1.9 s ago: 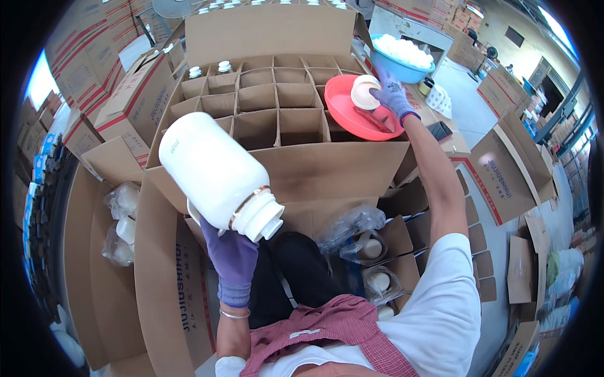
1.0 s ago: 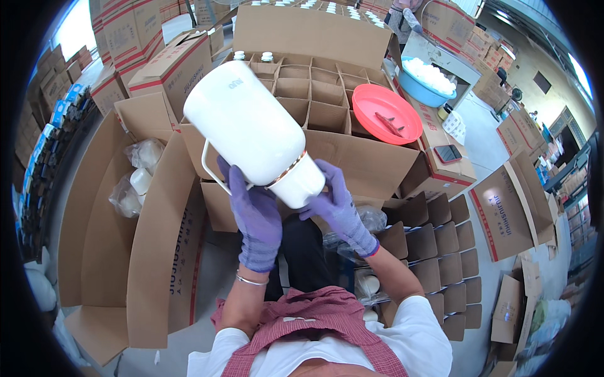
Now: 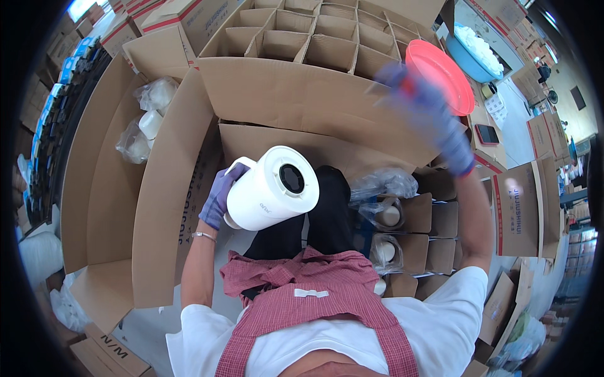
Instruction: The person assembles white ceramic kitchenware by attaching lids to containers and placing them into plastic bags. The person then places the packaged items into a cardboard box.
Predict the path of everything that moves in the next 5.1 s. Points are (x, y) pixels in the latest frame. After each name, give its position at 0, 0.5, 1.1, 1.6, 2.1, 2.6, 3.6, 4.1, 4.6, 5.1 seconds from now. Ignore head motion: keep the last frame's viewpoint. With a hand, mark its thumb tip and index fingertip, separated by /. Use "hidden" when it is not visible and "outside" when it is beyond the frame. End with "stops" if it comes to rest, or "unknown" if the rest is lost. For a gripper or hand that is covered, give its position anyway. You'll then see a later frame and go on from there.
white thermos jug: (270, 189) (280, 191) (300, 182) (311, 223) (311, 223) (311, 223) (311, 223) (311, 223) (311, 223) (330, 186)
red pronged tool: (406, 87) (332, 163) (362, 178) (406, 131) (443, 89) stops
clear plastic bag: (132, 143) (132, 143) (132, 143) (132, 143) (140, 146) (201, 81) (329, 110) (302, 197) (315, 165) (324, 167)
left hand: (241, 165)/(252, 173) (240, 168)/(247, 165) (257, 161)/(263, 157) (269, 245)/(276, 234) (141, 144)/(139, 149) (199, 50)/(221, 39) (296, 125)/(304, 120) (269, 244)/(269, 221) (266, 200)/(272, 187) (293, 201)/(291, 180)
right hand: (391, 101)/(384, 77) (320, 169)/(328, 167) (352, 158)/(346, 168) (450, 88)/(451, 83) (384, 126)/(381, 108) (243, 85)/(238, 75) (339, 134)/(345, 100) (332, 258)/(336, 251) (347, 216)/(350, 208) (328, 275)/(360, 234)

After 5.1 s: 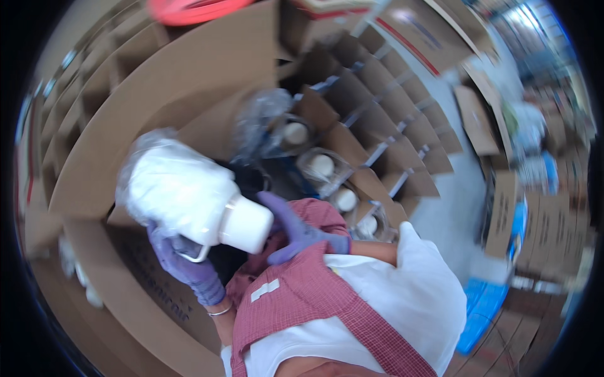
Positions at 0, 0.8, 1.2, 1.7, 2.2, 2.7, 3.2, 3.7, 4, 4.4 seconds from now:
white thermos jug: (184, 195) (428, 209) (401, 191) hidden hidden hidden hidden hidden hidden hidden
white cup lid: (246, 224) (460, 212) (418, 184) hidden hidden hidden hidden hidden hidden hidden
clear plastic bag: (170, 184) (431, 228) (406, 206) hidden hidden hidden hidden hidden hidden hidden
white thermos jug: (94, 287) (94, 287) (94, 287) (94, 287) (94, 287) (97, 273) (83, 297) (100, 200) (179, 220) (224, 236)
white cup lid: (94, 296) (94, 296) (94, 296) (94, 296) (94, 296) (103, 291) (69, 291) (69, 271) (114, 172) outside
left hand: (179, 234)/(163, 220) (328, 237)/(338, 227) (286, 231)/(296, 219) (86, 300)/(83, 288) (120, 271)/(115, 272) (112, 270)/(119, 270) (89, 281)/(90, 278) (142, 255)/(137, 247) (218, 248)/(207, 239) (179, 249)/(170, 234)
right hand: (270, 256)/(265, 191) (458, 210)/(465, 202) (413, 196)/(424, 172) (338, 127)/(335, 113) (303, 147)/(293, 138) (236, 161)/(227, 144) (215, 173)/(201, 151) (100, 279)/(57, 274) (142, 216)/(87, 136) (179, 107)/(169, 78)

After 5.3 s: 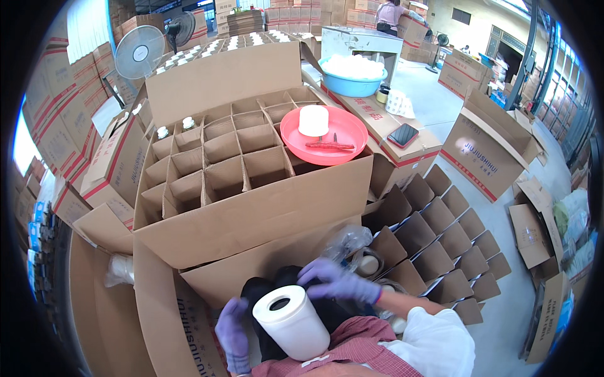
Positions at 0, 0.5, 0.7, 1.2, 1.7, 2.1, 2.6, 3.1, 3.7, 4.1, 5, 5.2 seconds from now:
white thermos jug: (293, 324) (297, 314) (297, 314) (297, 314) (297, 314) (297, 314) (297, 314) (279, 346) (255, 309) (253, 303) (274, 330) (274, 330)
white base cap with black center: (279, 303) (245, 281) (226, 271) (248, 153) (245, 148) (245, 148) (245, 148) (245, 148) (245, 148) (245, 148) (221, 176) (238, 230)
silver glass flask liner: (188, 123) (188, 123) (188, 123) (188, 123) (194, 121) (179, 95) (198, 238) (227, 262) (267, 289) (276, 281) (278, 318) (278, 318)
left hand: (237, 319)/(245, 304) (252, 305)/(252, 275) (221, 290)/(230, 265) (182, 193)/(174, 175) (194, 196)/(179, 179) (188, 186)/(175, 172) (160, 241)/(173, 217) (241, 345)/(243, 334) (270, 317)/(251, 294) (247, 303)/(244, 286) (225, 254)/(228, 239) (242, 255)/(230, 224)
right hand: (313, 294)/(304, 284) (267, 296)/(251, 267) (254, 280)/(234, 266) (234, 151)/(246, 138) (190, 126)/(196, 116) (180, 82)/(185, 62) (259, 262)/(248, 236) (323, 341)/(311, 325) (261, 316)/(240, 261) (268, 310)/(256, 253) (233, 183)/(211, 171) (241, 230)/(236, 225)

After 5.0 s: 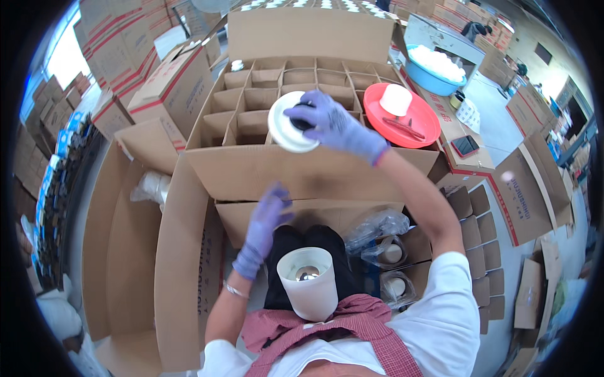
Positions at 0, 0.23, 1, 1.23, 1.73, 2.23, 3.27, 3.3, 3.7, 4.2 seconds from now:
white thermos jug: (308, 284) (308, 284) (308, 284) (308, 284) (306, 292) (354, 299) (367, 266) (367, 258) (348, 248) (330, 211)
white base cap with black center: (295, 122) (301, 179) (316, 194) (305, 241) (309, 279) (365, 288) (376, 249) (381, 246) (371, 239) (342, 202)
left hand: (277, 198)/(280, 184) (298, 204)/(293, 171) (330, 233)/(333, 197) (302, 275)/(319, 250) (307, 299)/(323, 275) (307, 284)/(310, 276) (323, 250)/(330, 242) (328, 255)/(335, 243) (315, 243)/(325, 233) (270, 215)/(278, 206)
right hand: (305, 132)/(288, 115) (305, 179)/(297, 173) (313, 213)/(303, 189) (325, 222)/(319, 227) (304, 264)/(294, 254) (359, 286)/(371, 279) (363, 241)/(358, 220) (364, 240)/(356, 221) (369, 217)/(357, 206) (333, 224)/(324, 187)

